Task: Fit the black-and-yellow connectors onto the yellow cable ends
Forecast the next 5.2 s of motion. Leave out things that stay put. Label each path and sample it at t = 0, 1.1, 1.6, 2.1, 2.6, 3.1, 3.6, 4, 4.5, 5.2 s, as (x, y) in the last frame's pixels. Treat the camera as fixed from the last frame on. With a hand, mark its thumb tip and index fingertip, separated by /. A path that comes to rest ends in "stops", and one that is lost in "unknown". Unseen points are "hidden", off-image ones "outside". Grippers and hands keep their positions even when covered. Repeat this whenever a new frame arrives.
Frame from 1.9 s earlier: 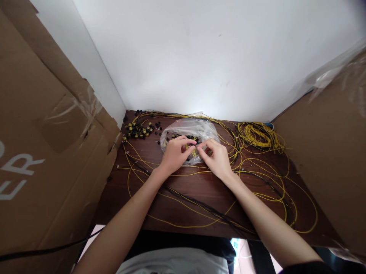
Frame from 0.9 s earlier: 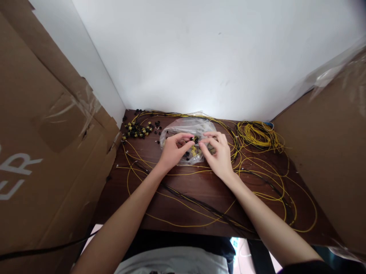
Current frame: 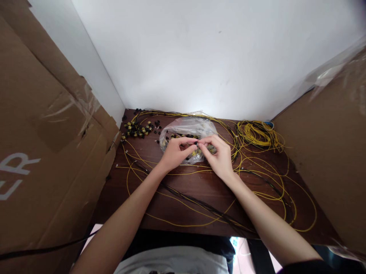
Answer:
black-and-yellow connector: hidden hidden hidden hidden hidden (196, 150) (198, 143) stops
right hand: (201, 144)/(199, 145) (201, 146)/(199, 147) (201, 146)/(196, 145) (195, 152)/(193, 151) (194, 153)/(191, 153) (195, 153)/(194, 154) (201, 145)/(197, 145) (200, 144)/(201, 142) (200, 144)/(201, 140) (201, 144)/(199, 144)

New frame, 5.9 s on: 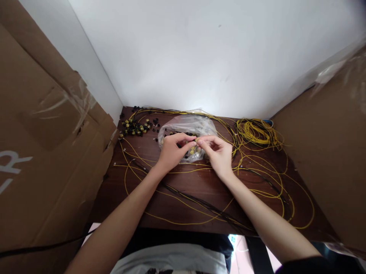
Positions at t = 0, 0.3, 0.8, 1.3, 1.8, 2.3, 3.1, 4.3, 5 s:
right hand: (200, 141)/(198, 141) (199, 142)/(198, 141) (198, 143)/(197, 142) (197, 142)/(197, 143) (198, 142)/(197, 143) (198, 143)/(198, 142) (203, 138)/(205, 136) (198, 144)/(195, 145) (199, 143)/(199, 140)

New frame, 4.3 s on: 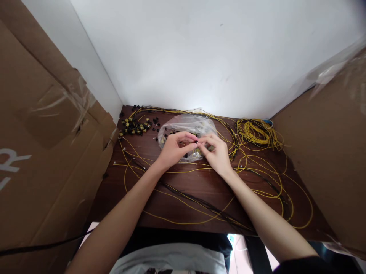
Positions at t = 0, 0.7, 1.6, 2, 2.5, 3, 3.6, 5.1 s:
thin yellow cable: (197, 142) (195, 141) (196, 140) (195, 141) (195, 141) (195, 142) (196, 142) (190, 137)
black-and-yellow connector: (198, 142) (197, 141) (198, 140) (198, 141) (197, 141) (197, 142) (197, 143) (188, 136)
left hand: (199, 145)/(199, 142) (197, 143)/(196, 139) (198, 144)/(196, 140) (198, 144)/(197, 139) (197, 144)/(196, 141) (198, 145)/(196, 141) (197, 146)/(197, 143) (192, 139)/(193, 134)
right hand: (198, 144)/(195, 144) (199, 142)/(199, 139) (200, 142)/(199, 139) (200, 142)/(198, 140) (199, 142)/(198, 140) (198, 142)/(196, 141) (199, 143)/(197, 142) (189, 155)/(185, 156)

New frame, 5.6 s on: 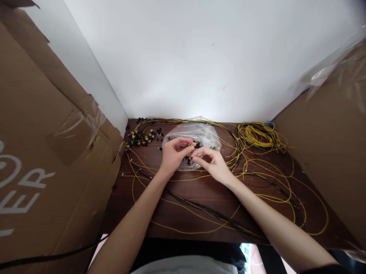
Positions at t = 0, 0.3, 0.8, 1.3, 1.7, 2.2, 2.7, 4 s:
black-and-yellow connector: (190, 144) (188, 143) (192, 145) (192, 146) (192, 146) (191, 145) (196, 146) (198, 147)
small black connector cap: (192, 158) (190, 162) (196, 154) (195, 154) (195, 154) (198, 151) (202, 146) (199, 147)
left hand: (195, 147)/(194, 143) (194, 146)/(193, 142) (198, 149)/(196, 145) (198, 150)/(196, 145) (198, 149)/(196, 144) (198, 148)/(195, 143) (200, 151)/(198, 146) (199, 152)/(199, 149)
right hand: (193, 158)/(192, 158) (191, 162)/(190, 162) (195, 154)/(194, 152) (195, 155)/(195, 155) (195, 156)/(195, 155) (198, 156)/(198, 151) (202, 149)/(204, 145) (201, 151)/(200, 149)

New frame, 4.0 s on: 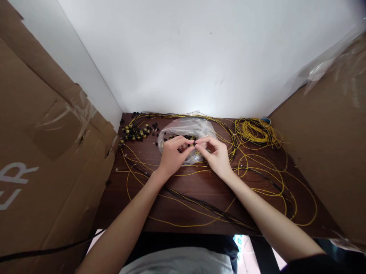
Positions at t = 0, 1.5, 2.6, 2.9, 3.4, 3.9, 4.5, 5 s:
thin yellow cable: (193, 143) (194, 144) (195, 144) (195, 144) (195, 144) (196, 143) (194, 143) (220, 126)
black-and-yellow connector: (193, 142) (195, 143) (195, 143) (195, 144) (195, 144) (195, 142) (191, 141) (146, 118)
left hand: (195, 147)/(195, 144) (195, 147)/(197, 144) (196, 149)/(195, 146) (199, 153)/(195, 148) (200, 153)/(195, 149) (200, 153)/(197, 144) (196, 146)/(195, 141) (152, 118)/(148, 112)
right hand: (196, 146)/(195, 144) (198, 146)/(196, 145) (199, 145)/(197, 143) (198, 146)/(196, 144) (198, 146)/(195, 144) (197, 145)/(196, 142) (196, 144)/(192, 148) (244, 104)/(228, 128)

